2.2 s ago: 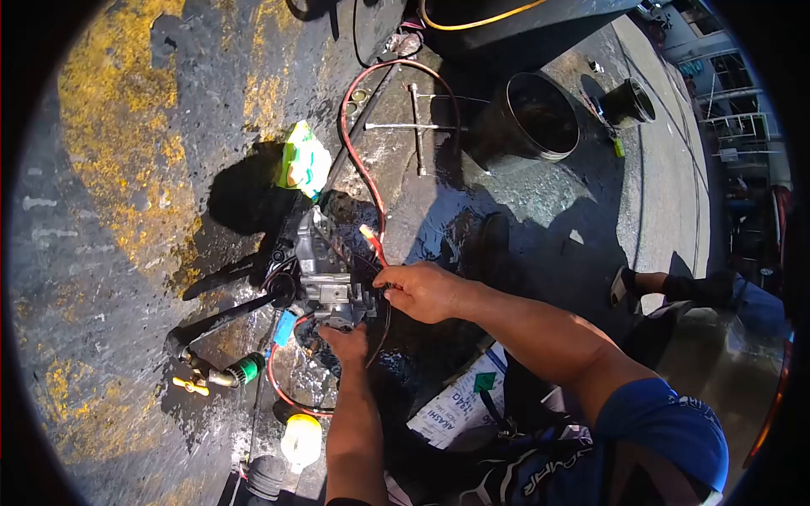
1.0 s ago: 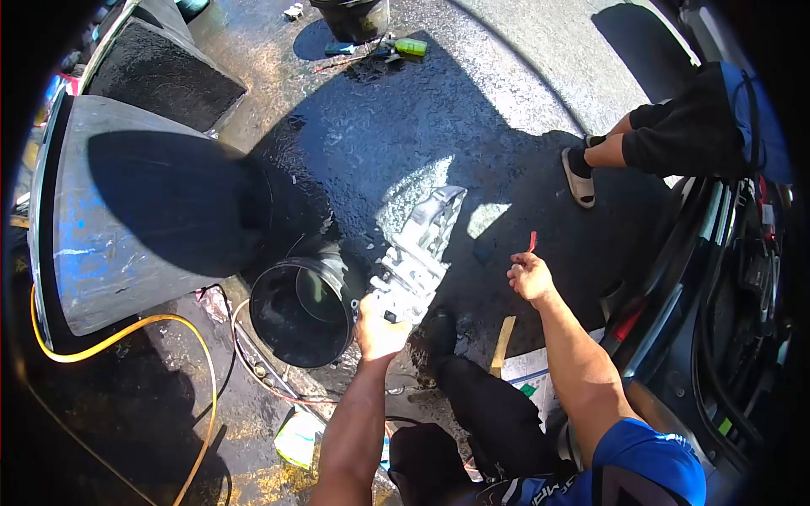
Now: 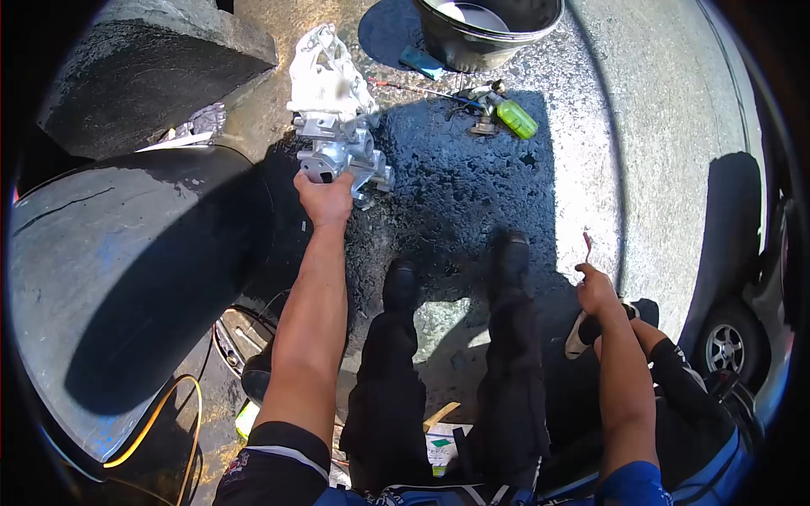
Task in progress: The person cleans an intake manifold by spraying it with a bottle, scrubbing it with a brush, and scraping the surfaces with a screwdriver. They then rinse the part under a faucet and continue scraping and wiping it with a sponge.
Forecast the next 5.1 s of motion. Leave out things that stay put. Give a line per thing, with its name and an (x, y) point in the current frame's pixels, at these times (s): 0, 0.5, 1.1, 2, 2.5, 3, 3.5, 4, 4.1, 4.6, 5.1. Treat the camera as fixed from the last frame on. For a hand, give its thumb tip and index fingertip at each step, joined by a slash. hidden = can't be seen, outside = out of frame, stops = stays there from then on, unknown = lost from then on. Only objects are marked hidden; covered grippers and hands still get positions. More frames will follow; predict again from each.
silver intake manifold: (335, 120) (347, 136) (355, 134) (370, 137) (353, 129) (365, 131) (338, 168) (342, 156) (343, 155) (372, 126) (373, 141)
red toothbrush: (587, 247) (540, 159) (533, 188) stops
green spray bottle: (511, 116) (511, 116) (511, 116) (511, 116) (511, 116) (511, 116) (516, 135) (507, 137) (496, 125) (516, 136) (526, 137)
left hand: (346, 169)/(313, 171) (372, 199)/(329, 191) (376, 201)/(330, 191) (407, 200)/(341, 194) (406, 180)/(346, 179) (422, 185)/(359, 183) (321, 157)/(275, 153) (298, 141)/(281, 152) (300, 136)/(274, 147) (322, 110)/(291, 126) (326, 129)/(298, 154)
right hand: (581, 284)/(579, 268) (555, 189)/(547, 180) (460, 82)/(464, 81) (470, 97)/(469, 90) (515, 156)/(512, 147) (487, 105)/(486, 85) (508, 127)/(505, 102) (493, 114)/(476, 91) (489, 111)/(465, 88) (485, 139)/(441, 129) (489, 141)/(457, 132)

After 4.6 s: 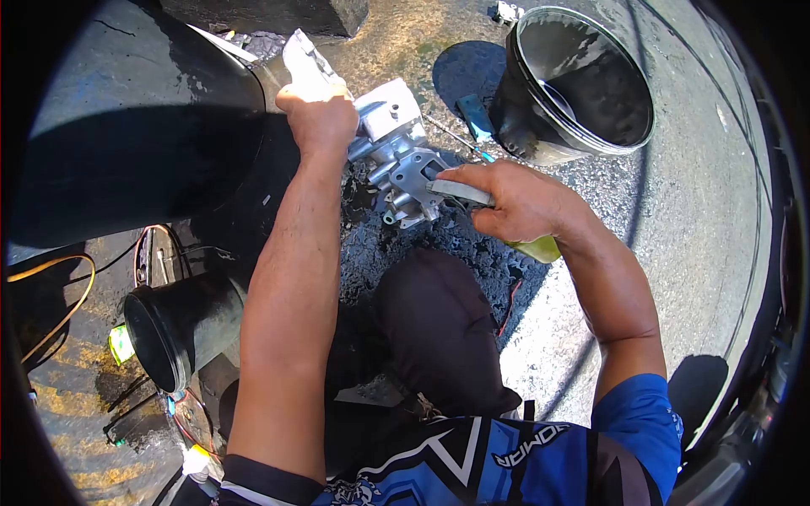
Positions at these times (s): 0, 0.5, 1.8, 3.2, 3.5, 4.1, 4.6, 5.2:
silver intake manifold: (380, 137) (370, 152) (336, 144) (321, 155) (324, 161) (337, 162) (351, 161) (357, 165)
green spray bottle: (525, 238) (531, 249) (541, 293) stops
thin metal wire brush: hidden hidden hidden (475, 236) (451, 232) (425, 224) (424, 232) (435, 218)
left hand: (343, 87)/(304, 84) (329, 106)/(288, 116) (314, 120)/(300, 101) (308, 145)/(275, 128) (315, 154)/(280, 138) (332, 159)/(293, 145) (348, 159)/(307, 144) (348, 160)/(309, 144)
right hand: (487, 219)/(445, 179) (491, 226)/(462, 195) (517, 242)/(518, 230) (492, 253)/(488, 244) (508, 255)/(482, 230) (471, 240)/(441, 225) (457, 255)/(444, 240) (468, 243)/(445, 221)

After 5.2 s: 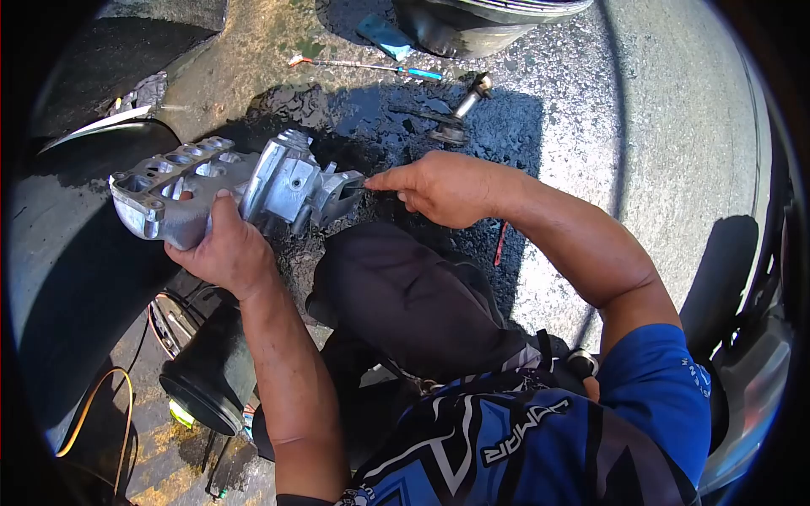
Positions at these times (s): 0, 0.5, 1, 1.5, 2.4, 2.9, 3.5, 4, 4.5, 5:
silver intake manifold: (237, 186) (230, 186) (227, 195) (224, 197) (239, 187) (237, 190) (235, 184) (234, 186) stops
thin metal wire brush: (357, 187) (347, 196) (354, 203) (352, 211) hidden hidden hidden hidden hidden hidden
left hand: (222, 190)/(181, 200) (217, 195)/(178, 202) (206, 208)/(173, 205) (204, 216)/(172, 212) (202, 194)/(185, 200) (201, 199)/(182, 207) (210, 191)/(191, 199) (210, 192)/(191, 198) (205, 201)/(189, 204) (205, 203)/(188, 204)
right hand: (410, 198)/(372, 184) (386, 198)/(361, 196) (402, 205)/(372, 204) (401, 212)/(372, 212) (403, 219)/(379, 211) (379, 214)/(358, 211) (396, 216)/(377, 211) (389, 213)/(366, 208) (385, 221)/(365, 216) (389, 212)/(369, 207)

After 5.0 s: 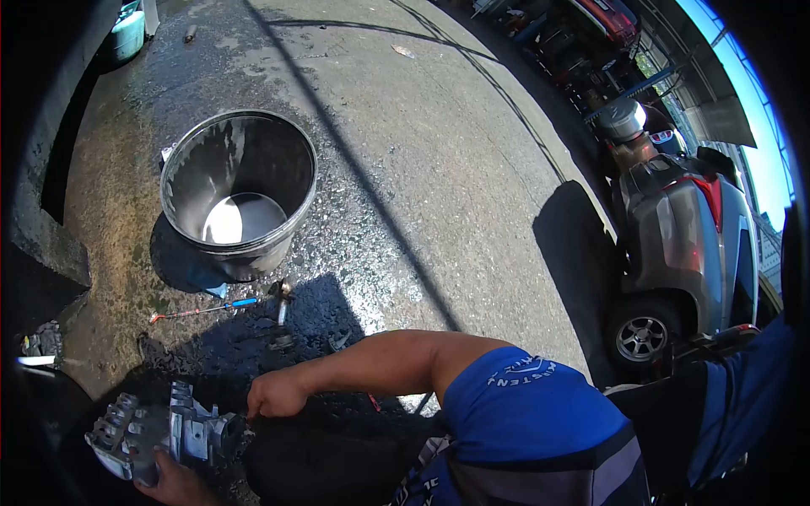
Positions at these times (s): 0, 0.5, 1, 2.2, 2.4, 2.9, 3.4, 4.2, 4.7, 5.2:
thin metal wire brush: hidden hidden hidden (242, 428) (244, 427) (243, 428) (247, 429) (240, 422) (314, 346) (309, 327)
right hand: (265, 415)/(253, 418) (257, 417)/(246, 420) (256, 419)/(246, 421) (257, 418)/(248, 424) (259, 418)/(247, 423) (267, 417)/(254, 420) (270, 419)/(257, 425) (263, 416)/(250, 420) (331, 351)/(317, 342) (353, 358)/(335, 336)

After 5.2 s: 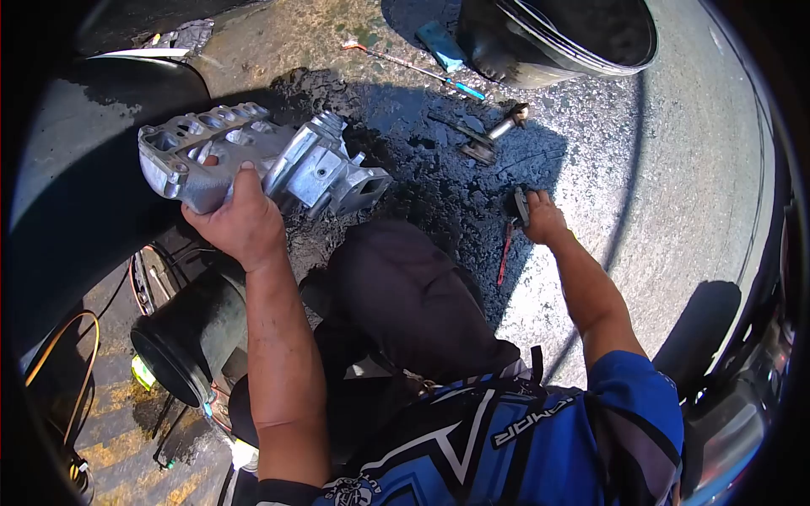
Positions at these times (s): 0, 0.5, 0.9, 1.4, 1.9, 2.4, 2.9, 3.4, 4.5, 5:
silver intake manifold: (259, 162) (273, 160) (276, 162) (281, 172) (283, 176) (289, 168) (278, 153) (272, 152) (278, 158) (266, 157)
green spray bottle: (523, 209) (504, 229) (503, 233) (502, 243) (511, 247) (526, 246) (541, 228) (539, 217) stops
thin metal wire brush: (513, 164) hidden hidden hidden hidden hidden hidden hidden (476, 179) (432, 191)
left hand: (243, 163)/(203, 164) (263, 155)/(219, 160) (272, 155)/(222, 162) (275, 176)/(228, 175) (265, 185)/(224, 181) (269, 172)/(228, 166) (257, 156)/(219, 149) (249, 160)/(206, 157) (260, 138)/(215, 142) (247, 151)/(204, 150)
right hand: (524, 226)/(526, 193) (454, 221)/(429, 198) (443, 217)/(427, 196) (438, 228)/(426, 210) (435, 232)/(419, 210) (441, 230)/(422, 204) (499, 240)/(483, 210) (548, 180)/(547, 171) (503, 196)/(496, 184) (505, 227)/(470, 198)

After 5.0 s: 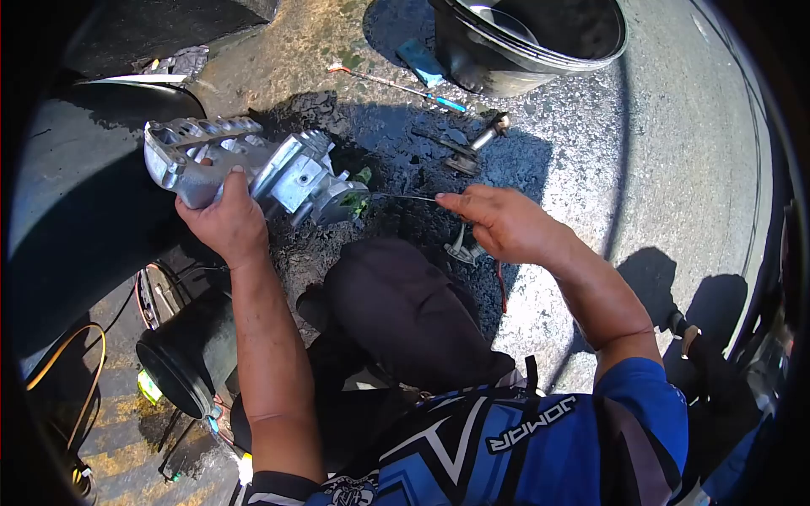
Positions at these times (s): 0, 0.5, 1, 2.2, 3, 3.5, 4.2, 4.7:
silver intake manifold: (253, 171) (257, 179) (255, 181) (253, 174) (250, 169) (242, 137) (241, 133) (238, 131)
thin metal wire brush: (405, 196) (382, 213) (376, 216) (375, 215) (366, 207) (334, 175) (336, 166) (335, 164)
left hand: (236, 165)/(199, 164) (242, 177)/(203, 176) (236, 186)/(203, 182) (234, 177)/(202, 170) (225, 155)/(200, 146) (205, 105)/(197, 99) (195, 95)/(185, 91) (194, 96)/(186, 91)
right hand: (478, 226)/(440, 199) (444, 229)/(403, 214) (431, 231)/(396, 214) (425, 230)/(389, 214) (419, 219)/(388, 205) (387, 186)/(356, 172) stops

